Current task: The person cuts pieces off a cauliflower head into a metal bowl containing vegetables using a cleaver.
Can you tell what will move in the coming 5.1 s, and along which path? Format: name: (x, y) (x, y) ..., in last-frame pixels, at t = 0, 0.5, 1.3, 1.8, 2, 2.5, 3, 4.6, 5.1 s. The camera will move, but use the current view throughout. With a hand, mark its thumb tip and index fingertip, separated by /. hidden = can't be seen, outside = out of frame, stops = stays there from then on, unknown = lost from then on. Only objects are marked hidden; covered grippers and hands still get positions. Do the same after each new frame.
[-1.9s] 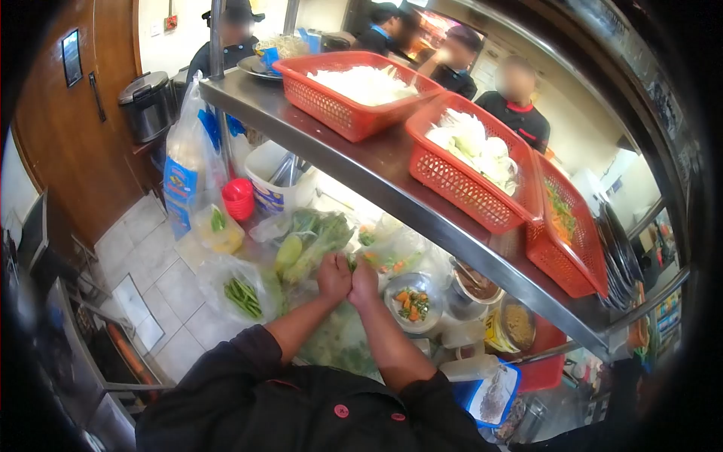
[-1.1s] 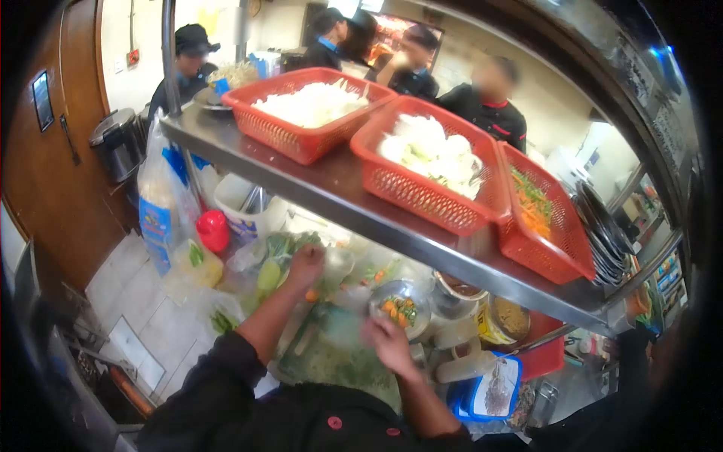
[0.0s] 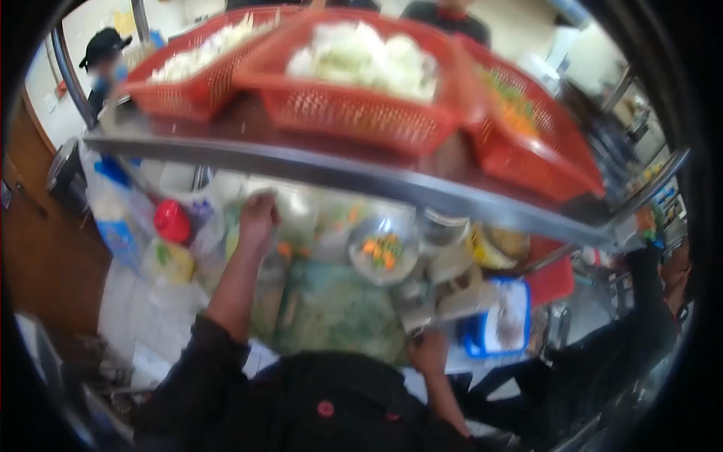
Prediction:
steel cleaver: (413, 310) (414, 314) (412, 338) (416, 293) (443, 296) (453, 317) (421, 320) (391, 319) (392, 317)
clear plastic bag with carrot piece: (289, 226) (293, 229) (299, 238) stops
crumpled clear plastic bag: hidden hidden hidden hidden hidden hidden hidden (330, 233) (320, 250)
left hand: (270, 191)/(273, 201) (284, 189)/(277, 180) (409, 327)/(406, 303) (411, 254)/(415, 246) (399, 274)/(405, 268) (406, 315)/(407, 312) (369, 311)/(367, 308) (351, 167)/(353, 160) (352, 174)/(349, 161)
right hand: (411, 342)/(420, 334) (416, 353)/(424, 341) (411, 365)/(408, 355) (420, 313)/(419, 299) (442, 337)/(444, 325) (454, 356)/(453, 346) (431, 359)/(433, 346) (395, 352)/(402, 339) (395, 351)/(402, 339)

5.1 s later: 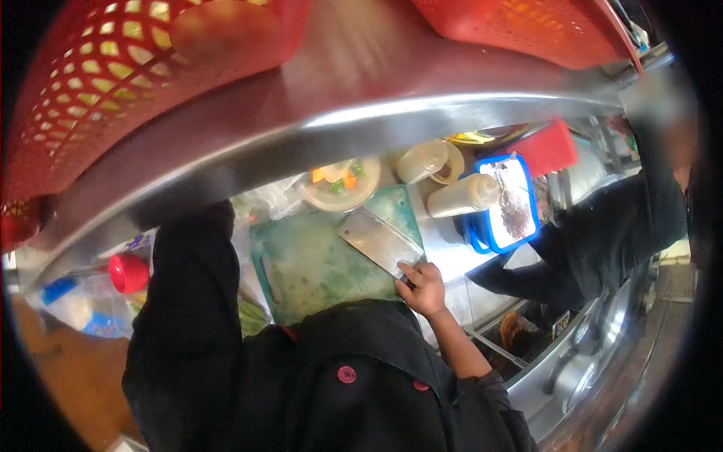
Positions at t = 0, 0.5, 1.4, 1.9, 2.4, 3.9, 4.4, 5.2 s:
steel cleaver: (381, 242) (381, 244) (380, 244) (378, 254) hidden (393, 269) (369, 278) (385, 271)
metal bowl of chopped vegetables: (340, 181) (340, 181) (340, 181) (344, 174) (375, 249) stops
larger cauliflower head: hidden (304, 254) (289, 261) stops
smaller cauliflower head: hidden hidden hidden hidden (324, 288) (342, 259) (358, 267) (359, 268)
crumpled clear plastic bag: (271, 201) (273, 189) (264, 217) (282, 182) (274, 183) stops
left hand: (261, 102)/(252, 89) (307, 275)/(297, 237) (275, 83)/(269, 77) (263, 182)/(261, 167) (294, 288)/(325, 269) (321, 247)/(349, 243) (352, 265)/(349, 253) (360, 271)/(358, 259)
right hand: (399, 280)/(402, 264) (399, 282)/(399, 265) (409, 258)/(415, 244) (360, 212)/(353, 200) (400, 290)/(398, 278) (426, 326)/(431, 302) (412, 324)/(412, 308) (412, 315)/(416, 295)

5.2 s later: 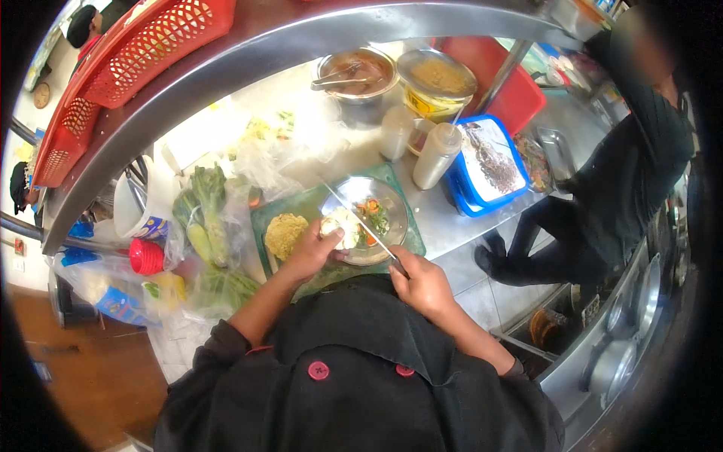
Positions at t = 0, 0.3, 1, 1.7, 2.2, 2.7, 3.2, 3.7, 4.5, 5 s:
steel cleaver: (361, 224) (357, 227) (388, 213) (360, 224) (388, 225) (373, 210) (352, 223) (359, 219) (346, 230) (368, 211)
smaller cauliflower head: (341, 227) (343, 230) (325, 227) (343, 231) (338, 235) (334, 224) (333, 225) (341, 232) (341, 244) (347, 234)
left hand: (339, 226)/(342, 222) (347, 224)/(346, 222) (329, 239)/(320, 206) (348, 240)/(336, 212) (338, 249)/(334, 217) (332, 235)/(330, 204) (338, 235)/(331, 207) (339, 242)/(337, 218) (335, 221)/(345, 222) (350, 245)/(345, 218)
right hand: (392, 267)/(393, 244) (390, 270)/(390, 249) (401, 265)/(405, 246) (382, 268)/(385, 246) (397, 255)/(399, 237) (397, 263)/(398, 241) (391, 266)/(390, 243) (389, 260)/(387, 239) (390, 269)/(383, 249) (388, 253)/(386, 230)

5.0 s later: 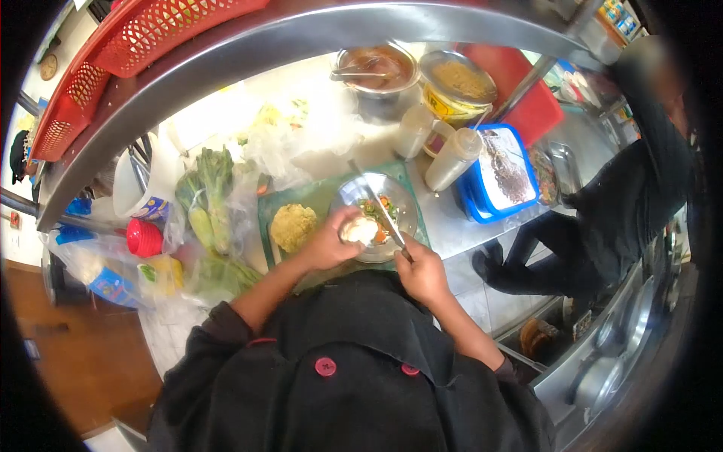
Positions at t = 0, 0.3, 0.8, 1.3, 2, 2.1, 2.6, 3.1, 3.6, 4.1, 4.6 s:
steel cleaver: (381, 209) (384, 216) (374, 223) (366, 222) (360, 228) (369, 224) (368, 225) (365, 230) (364, 239) (357, 237) (373, 225)
smaller cauliflower head: (358, 231) (350, 217) (349, 216) (348, 221) (353, 240) (361, 242) (348, 227) (344, 224) (348, 215) stops
left hand: (361, 242)/(357, 214) (348, 230)/(346, 200) (347, 219)/(354, 201) (342, 215)/(349, 202) (355, 245)/(356, 223) (360, 253)/(359, 226) (355, 241)/(351, 208) (347, 235)/(344, 206) (345, 228)/(341, 194) (350, 233)/(347, 207) (353, 229)/(353, 206)
right hand: (398, 253)/(398, 229) (403, 263)/(406, 240) (404, 267)/(405, 244) (404, 270)/(402, 248) (401, 266)/(395, 247) (400, 261)/(396, 242) (403, 270)/(402, 248) (404, 277)/(402, 253) (404, 281)/(401, 260) (403, 279)/(397, 257) (401, 272)/(402, 248)

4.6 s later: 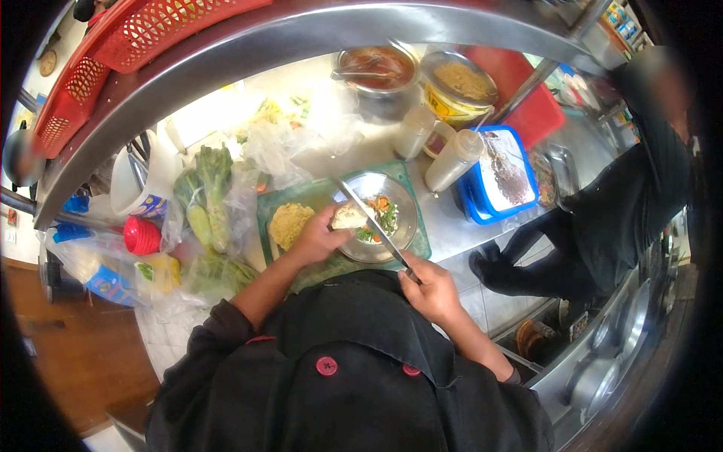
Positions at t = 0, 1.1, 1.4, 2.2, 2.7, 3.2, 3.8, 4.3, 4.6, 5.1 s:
steel cleaver: (374, 225) (398, 218) (394, 218) (390, 218) (393, 212) (395, 215) (369, 236) (378, 231) (379, 221) (418, 220)
smaller cauliflower head: (350, 216) (348, 210) (355, 212) (349, 208) (325, 192) (321, 221) (354, 223) (377, 220) (381, 240) (312, 272)
left hand: (353, 229)/(353, 205) (333, 223)/(338, 194) (330, 224)/(342, 198) (342, 230)/(338, 188) (303, 192)/(318, 167) (330, 234)/(323, 178) (362, 244)/(312, 172) (372, 238)/(318, 184) (373, 242)/(317, 197) (315, 268)/(289, 234)
right hand: (402, 273)/(403, 249) (412, 263)/(414, 240) (408, 265)/(409, 240) (404, 268)/(406, 244) (408, 267)/(407, 246) (415, 267)/(414, 246) (424, 276)/(419, 256) (430, 266)/(423, 247) (424, 255)/(416, 234) (440, 252)/(433, 232)

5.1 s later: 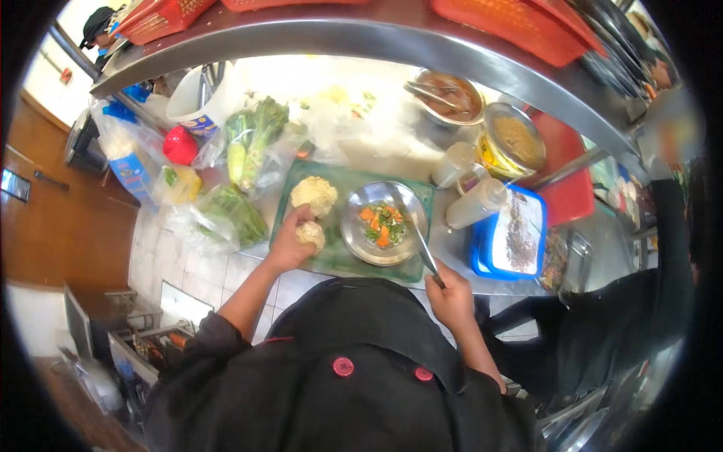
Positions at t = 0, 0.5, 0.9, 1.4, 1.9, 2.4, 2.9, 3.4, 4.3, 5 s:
steel cleaver: (420, 240) (409, 233) (405, 234) (376, 223) (369, 211) (372, 213) (392, 217) (376, 211) (375, 210) (393, 216)
larger cauliflower head: (314, 195) (314, 195) (321, 202) (330, 181) (358, 172) (366, 183) (354, 201) (360, 196) (360, 200) (369, 225)
left hand: (314, 241)/(307, 201) (299, 212)/(288, 191) (322, 200)/(310, 180) (314, 164)/(326, 163) (344, 160)/(354, 170) (354, 178)/(360, 176) (343, 179)/(355, 182) (341, 177)/(353, 176) (343, 183)/(356, 180) (359, 205)/(362, 204)
right hand: (426, 277)/(429, 257) (426, 277)/(427, 256) (427, 279)/(428, 259) (405, 270)/(406, 247) (396, 268)/(397, 245) (395, 266)/(395, 244) (400, 273)/(408, 251) (402, 269)/(405, 248) (397, 265)/(400, 244) (398, 253)/(403, 234)

